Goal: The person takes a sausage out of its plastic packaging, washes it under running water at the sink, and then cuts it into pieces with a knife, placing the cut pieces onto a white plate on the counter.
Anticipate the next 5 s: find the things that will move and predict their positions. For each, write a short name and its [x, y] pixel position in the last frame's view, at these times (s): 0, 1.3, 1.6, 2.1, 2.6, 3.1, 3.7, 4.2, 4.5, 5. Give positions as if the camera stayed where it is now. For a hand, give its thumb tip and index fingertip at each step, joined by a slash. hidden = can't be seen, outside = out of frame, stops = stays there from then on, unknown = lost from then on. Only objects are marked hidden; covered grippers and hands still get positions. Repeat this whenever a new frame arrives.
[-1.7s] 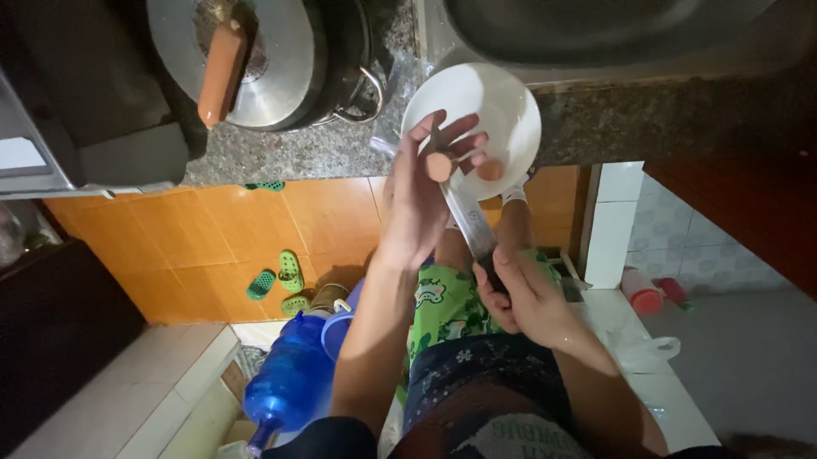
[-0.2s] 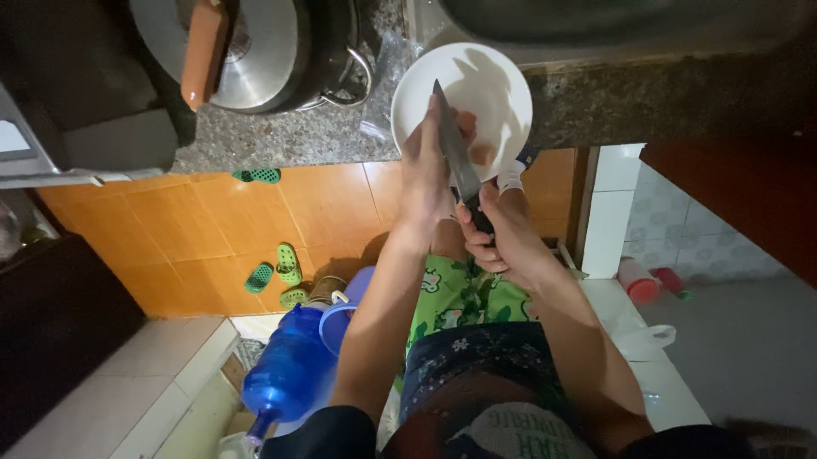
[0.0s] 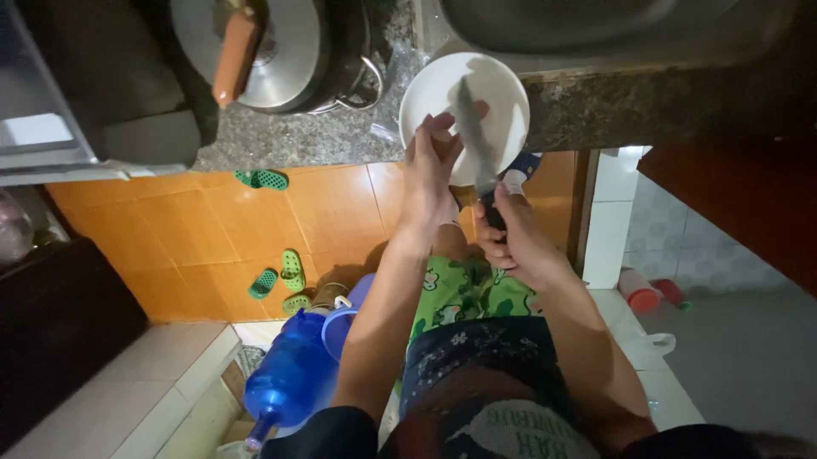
kitchen knife with black handle: [480, 159] [507, 195] [498, 189] [487, 185] [470, 191] [454, 185] [453, 191] [474, 191] [485, 180] [490, 174]
short sausage piece: [440, 133] [468, 190] [462, 184] [455, 177] [446, 174] [435, 184] [431, 179] [459, 192] [471, 190] [466, 183]
left hand: [423, 124]/[450, 118] [442, 194]/[468, 152] [438, 195]/[466, 148] [425, 186]/[461, 140] [416, 189]/[451, 131] [410, 191]/[432, 157] [405, 181]/[433, 138] [430, 181]/[454, 159] [447, 192]/[459, 166] [447, 201]/[450, 160]
right hand: [501, 187]/[481, 219] [510, 265]/[494, 253] [506, 265]/[495, 250] [497, 254]/[495, 242] [484, 253]/[486, 237] [470, 251]/[475, 235] [468, 257]/[472, 241] [480, 258]/[478, 248] [492, 258]/[478, 257] [514, 248]/[479, 272]

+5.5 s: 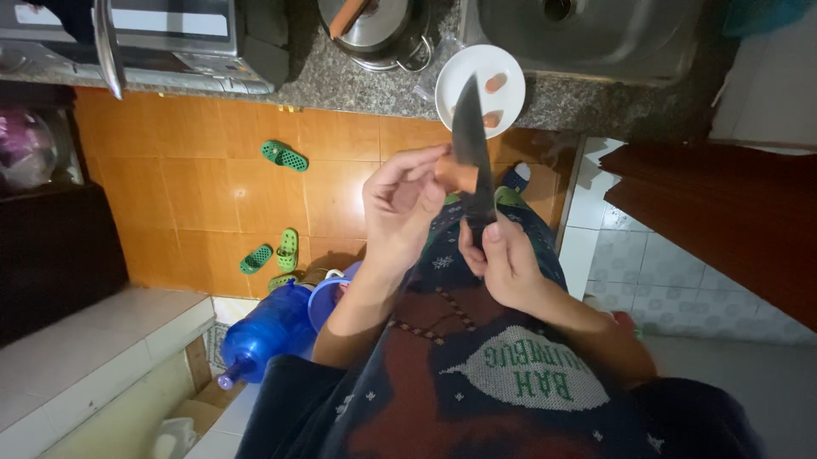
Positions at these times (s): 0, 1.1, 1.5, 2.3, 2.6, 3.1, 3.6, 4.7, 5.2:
kitchen knife with black handle: [476, 172] [471, 171] [472, 173] [485, 156] [479, 155] [487, 156] [499, 150] [504, 147] [486, 85]
short sausage piece: [456, 175] [449, 157] [448, 158] [464, 168] [458, 155] [469, 149] [485, 162] [446, 135] [417, 103]
left hand: [440, 185]/[440, 149] [437, 164]/[446, 135] [437, 166]/[445, 136] [455, 178]/[456, 150] [444, 157]/[445, 133] [452, 154]/[455, 131] [466, 168]/[470, 154] [431, 139]/[438, 114] [434, 91]/[429, 86]
right hand: [489, 225]/[466, 240] [480, 227]/[475, 221] [481, 229]/[478, 220] [491, 219]/[475, 225] [483, 223]/[467, 232] [483, 222]/[468, 227] [498, 220]/[474, 228] [513, 205]/[478, 223] [489, 109]/[482, 119]

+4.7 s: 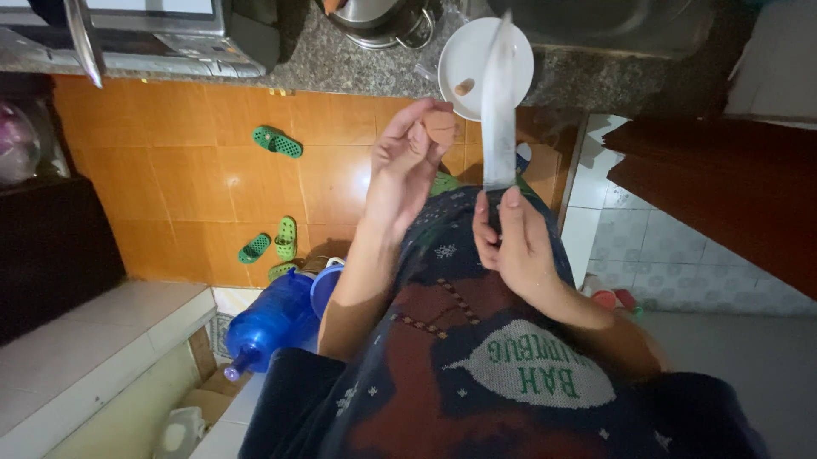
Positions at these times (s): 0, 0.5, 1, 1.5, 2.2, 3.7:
kitchen knife with black handle: [499, 134] [476, 72] [460, 84] [507, 92] [483, 142] [452, 131]
short sausage piece: [439, 126] [408, 96] [423, 79] [446, 51] stops
short sausage piece: [496, 68] [496, 68] [458, 67] [423, 65] outside [317, 44]
left hand: [425, 132]/[430, 106] [424, 83]/[419, 78] [442, 92]/[431, 65] [450, 125]/[456, 98] [442, 143]/[447, 106] [418, 121]/[426, 94]
right hand: [513, 192]/[478, 213] [481, 96]/[474, 107] [470, 116]/[471, 124] [507, 146]/[487, 164] [487, 197]/[481, 192] [461, 193]/[457, 204]

